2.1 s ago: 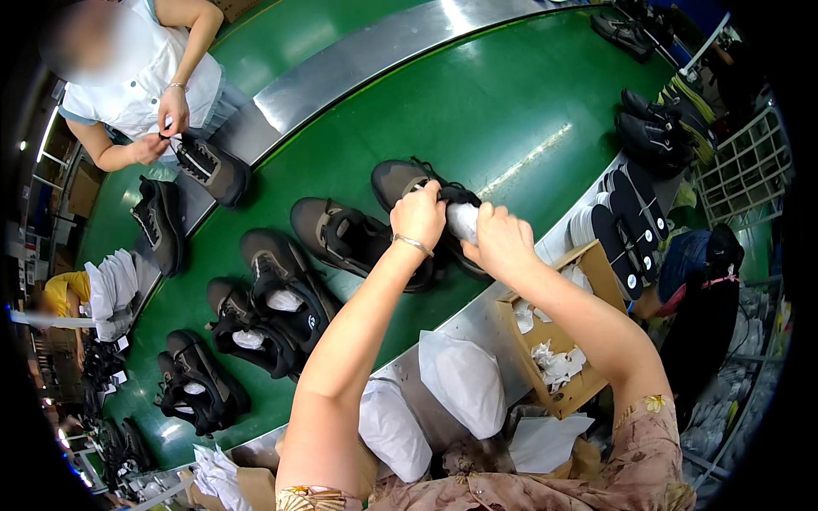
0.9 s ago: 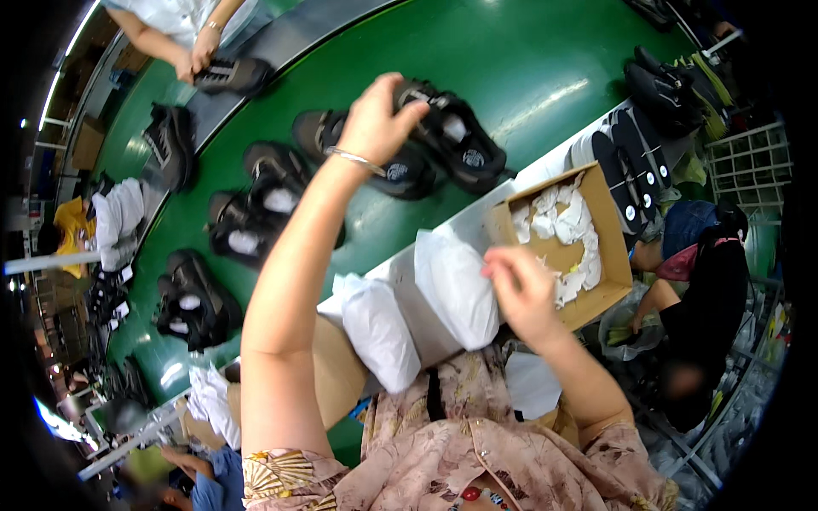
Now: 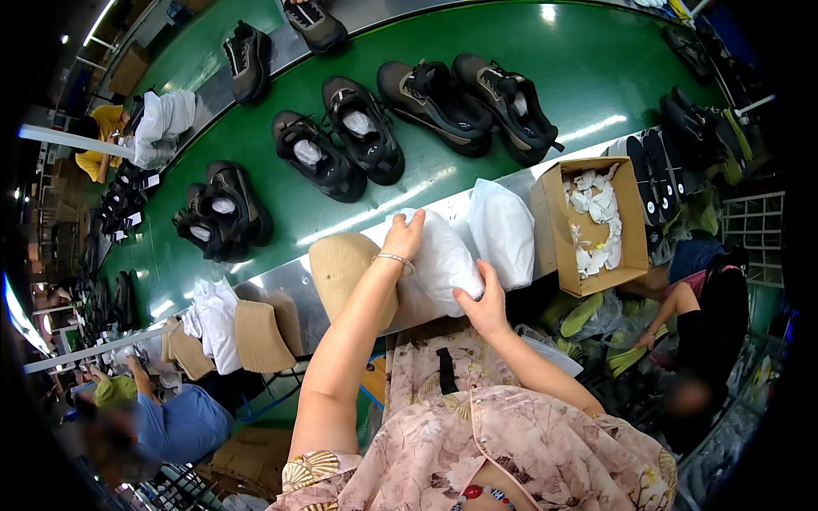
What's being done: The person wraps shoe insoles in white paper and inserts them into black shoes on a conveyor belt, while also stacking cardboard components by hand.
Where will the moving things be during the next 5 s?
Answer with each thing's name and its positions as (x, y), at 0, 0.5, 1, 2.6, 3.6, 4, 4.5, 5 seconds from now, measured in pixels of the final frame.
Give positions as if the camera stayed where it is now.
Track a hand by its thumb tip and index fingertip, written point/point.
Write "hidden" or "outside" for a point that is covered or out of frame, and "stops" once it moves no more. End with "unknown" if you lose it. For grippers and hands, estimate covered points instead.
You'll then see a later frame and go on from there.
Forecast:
black and gray shoe: (507, 106) (507, 106) (507, 106) (507, 106) (507, 106) (486, 103) (498, 92) (490, 104)
white paper-wrapped shoe insert: (519, 103) (519, 103) (519, 103) (519, 103) (519, 103) (519, 103) (513, 89) (497, 87)
white paper-wrapped shoe insert: (441, 259) (444, 225) (453, 174) hidden hidden (432, 119) (436, 88) (433, 77)
left hand: (420, 211)/(400, 217) (419, 168)/(433, 177) (432, 119)/(417, 133) (439, 90)/(429, 94) (427, 89)/(422, 89) (428, 130)/(386, 113) (444, 103)/(417, 103) (441, 97)/(406, 90)
right hand: (457, 291)/(481, 261) (477, 260)/(478, 235) (471, 202)/(489, 183) (448, 126)/(452, 109) (435, 122)/(439, 116) (499, 143)/(508, 121) (521, 127)/(529, 124) (521, 249)/(537, 221)

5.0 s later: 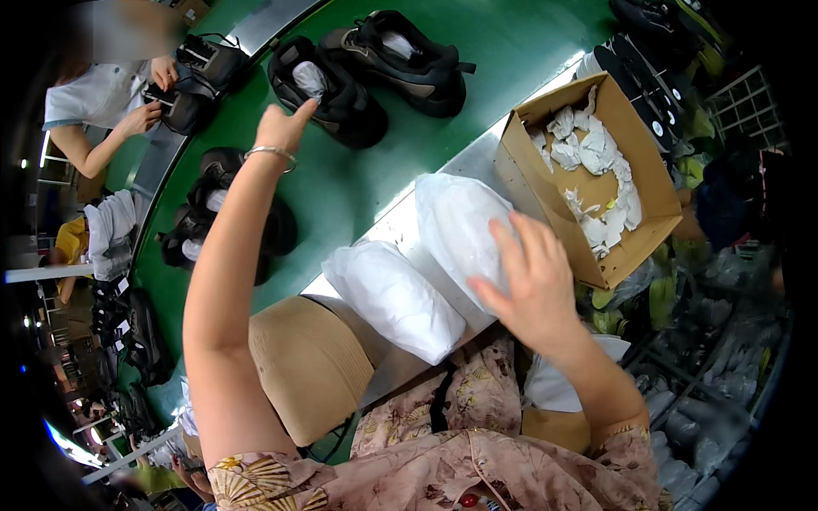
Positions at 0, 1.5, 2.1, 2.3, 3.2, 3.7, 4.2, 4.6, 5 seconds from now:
black and gray shoe: (326, 92) (275, 155) stops
white paper-wrapped shoe insert: (309, 79) (254, 162) stops
stack of brown cardboard shoe forms: (307, 367) (339, 361) (318, 377) (315, 380) (322, 382) stops
brown cardboard shoe form: hidden hidden hidden hidden (262, 453) (474, 421) (475, 388) (498, 378) (519, 360)
white wrapping paper sheet: (562, 377) (562, 377) (562, 377) (562, 377) (562, 377) (562, 377) (567, 366) (573, 372) (538, 428)
left hand: (325, 98)/(291, 109) (303, 334)/(322, 319) (281, 348)/(298, 346) (275, 349)/(295, 353) (228, 480)/(223, 456) (461, 408)/(472, 401) (465, 369)/(474, 367) (494, 362)/(498, 357) (503, 387)/(510, 383)
right hand: (489, 268)/(499, 220) (359, 405)/(375, 363) (358, 369)/(376, 338) (304, 370)/(304, 331) (338, 484)/(335, 415) (540, 394)/(548, 381) (546, 346)/(560, 345) (566, 373)/(570, 363) (491, 431)/(497, 421)

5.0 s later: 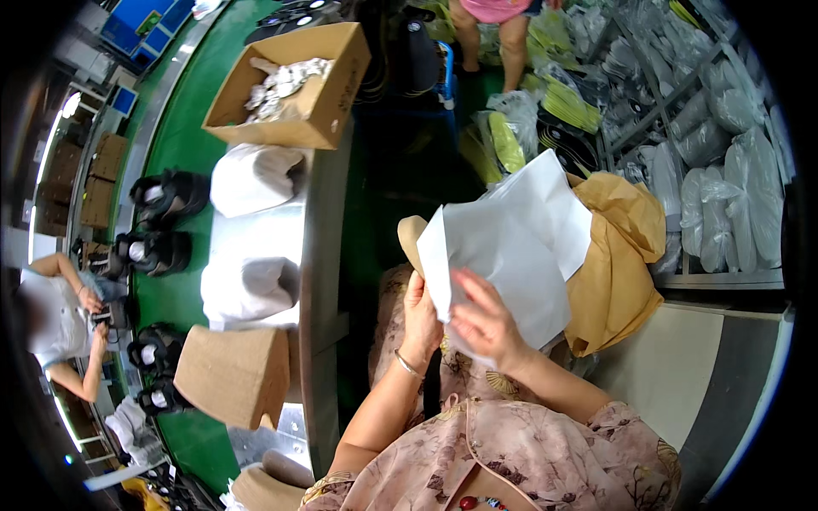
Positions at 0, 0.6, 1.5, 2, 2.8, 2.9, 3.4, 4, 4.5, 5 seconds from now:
brown cardboard shoe form: (414, 243) (384, 300) (452, 305) hidden hidden hidden hidden hidden hidden hidden
white wrapping paper sheet: (492, 271) (466, 328) (502, 348) (500, 349) (482, 340) (484, 349) (478, 358) (473, 328) (441, 317) (438, 307)
left hand: (432, 279)/(437, 270) (394, 331)/(402, 322) (438, 350)/(430, 328) (465, 348)/(465, 315) (425, 279)/(421, 267) (454, 305)/(456, 290) (431, 346)/(411, 331) (472, 344)/(439, 308) (375, 317)/(444, 282) (387, 322)/(429, 276)
right hand: (456, 323)/(448, 308) (420, 336)/(430, 303) (464, 344)/(479, 286) (459, 337)/(470, 290) (483, 358)/(485, 323) (477, 360)/(473, 324) (477, 369)/(502, 312) (490, 337)/(499, 297) (492, 275)/(466, 267) (456, 249)/(446, 234)

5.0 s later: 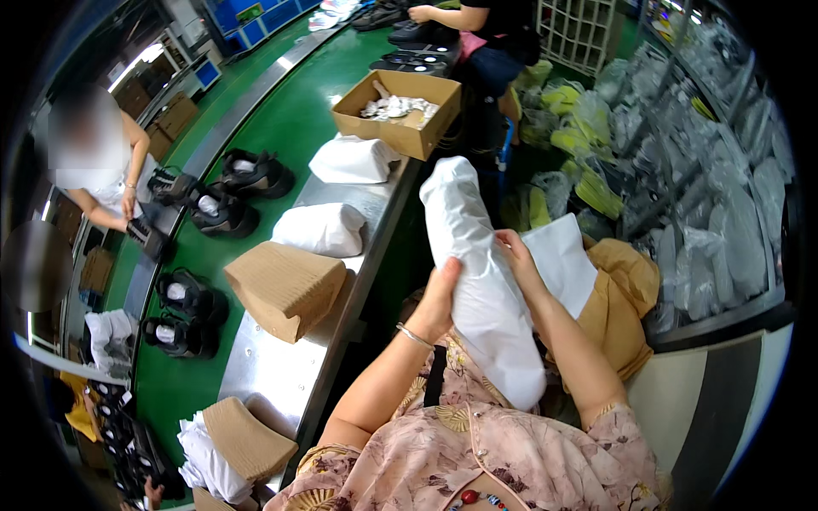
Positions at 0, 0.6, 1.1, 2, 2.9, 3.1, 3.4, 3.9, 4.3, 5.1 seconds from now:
white wrapping paper sheet: (478, 275) (447, 236) (441, 235) (439, 232) (434, 232) (437, 233) (432, 236) (429, 239) (420, 240) (429, 236)
left hand: (450, 255)/(476, 251) (416, 225)/(450, 217) (396, 236)/(440, 214) (395, 232)/(442, 210) (389, 231)/(424, 211) (389, 234)/(424, 213) (387, 238)/(425, 219) (384, 242)/(428, 224) (374, 240)/(421, 221) (379, 242)/(448, 223)
right hand: (498, 240)/(491, 235) (490, 269)/(509, 243) (476, 265)/(486, 264) (493, 258)/(476, 243) (490, 256)/(474, 242) (487, 266)/(469, 244) (443, 286)/(449, 260) (491, 261)/(461, 248) (470, 267)/(470, 257) (492, 251)/(457, 244)

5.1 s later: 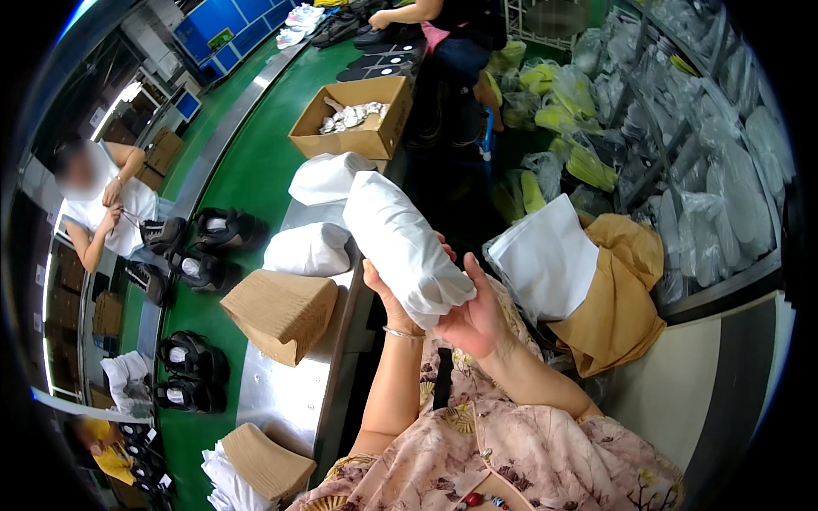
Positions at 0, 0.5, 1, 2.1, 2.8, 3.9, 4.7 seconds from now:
white wrapping paper sheet: (405, 248) (407, 228) (327, 164) (332, 176) stops
left hand: (356, 261)/(424, 231) (403, 250)/(411, 229) (269, 139)/(284, 151) (216, 138)/(214, 143) (239, 311)/(254, 309) (403, 272)/(420, 263) (416, 256)/(431, 254)
right hand: (471, 254)/(435, 251) (436, 289)/(481, 231) (380, 190)/(385, 121) (365, 204)/(364, 175) (267, 328)/(254, 310) (538, 258)/(542, 251) (530, 261)/(531, 253)

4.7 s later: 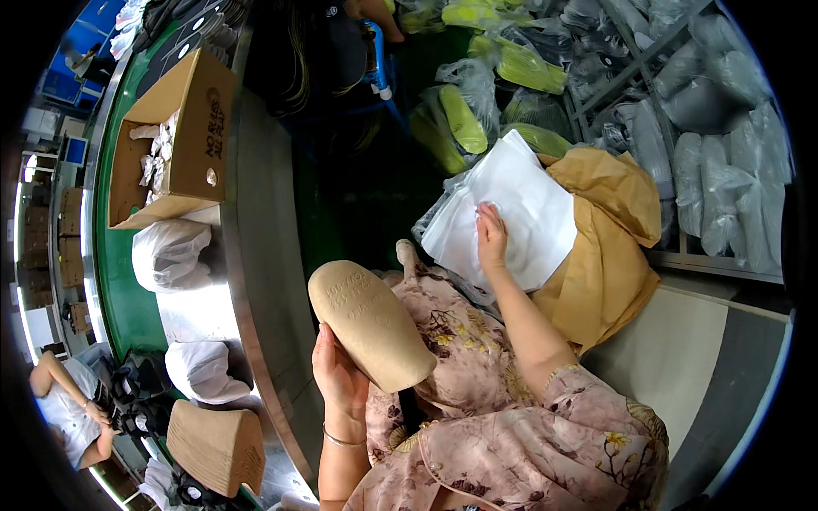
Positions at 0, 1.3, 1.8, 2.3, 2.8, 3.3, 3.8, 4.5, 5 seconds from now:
brown cardboard shoe form: (371, 324) (312, 365) (359, 361) (400, 349) (400, 347) hidden hidden hidden hidden
white wrapping paper sheet: (502, 215) (405, 374) (443, 362) (472, 361) (491, 371) (467, 367) (462, 374) (451, 394) (379, 399)
left hand: (321, 327)/(339, 308) (359, 392)/(358, 375) (395, 391)/(393, 369) (406, 389)/(387, 365) (429, 397)/(428, 383) (364, 359)/(367, 360) (417, 370)/(419, 367) (396, 383)/(374, 353) (334, 385)/(352, 338)
right hand: (479, 221)/(477, 209) (356, 378)/(340, 356) (403, 363)/(398, 339) (425, 382)/(438, 324) (431, 379)/(430, 333) (428, 390)/(423, 323) (437, 385)/(426, 328) (456, 324)/(451, 332) (393, 342)/(400, 332)

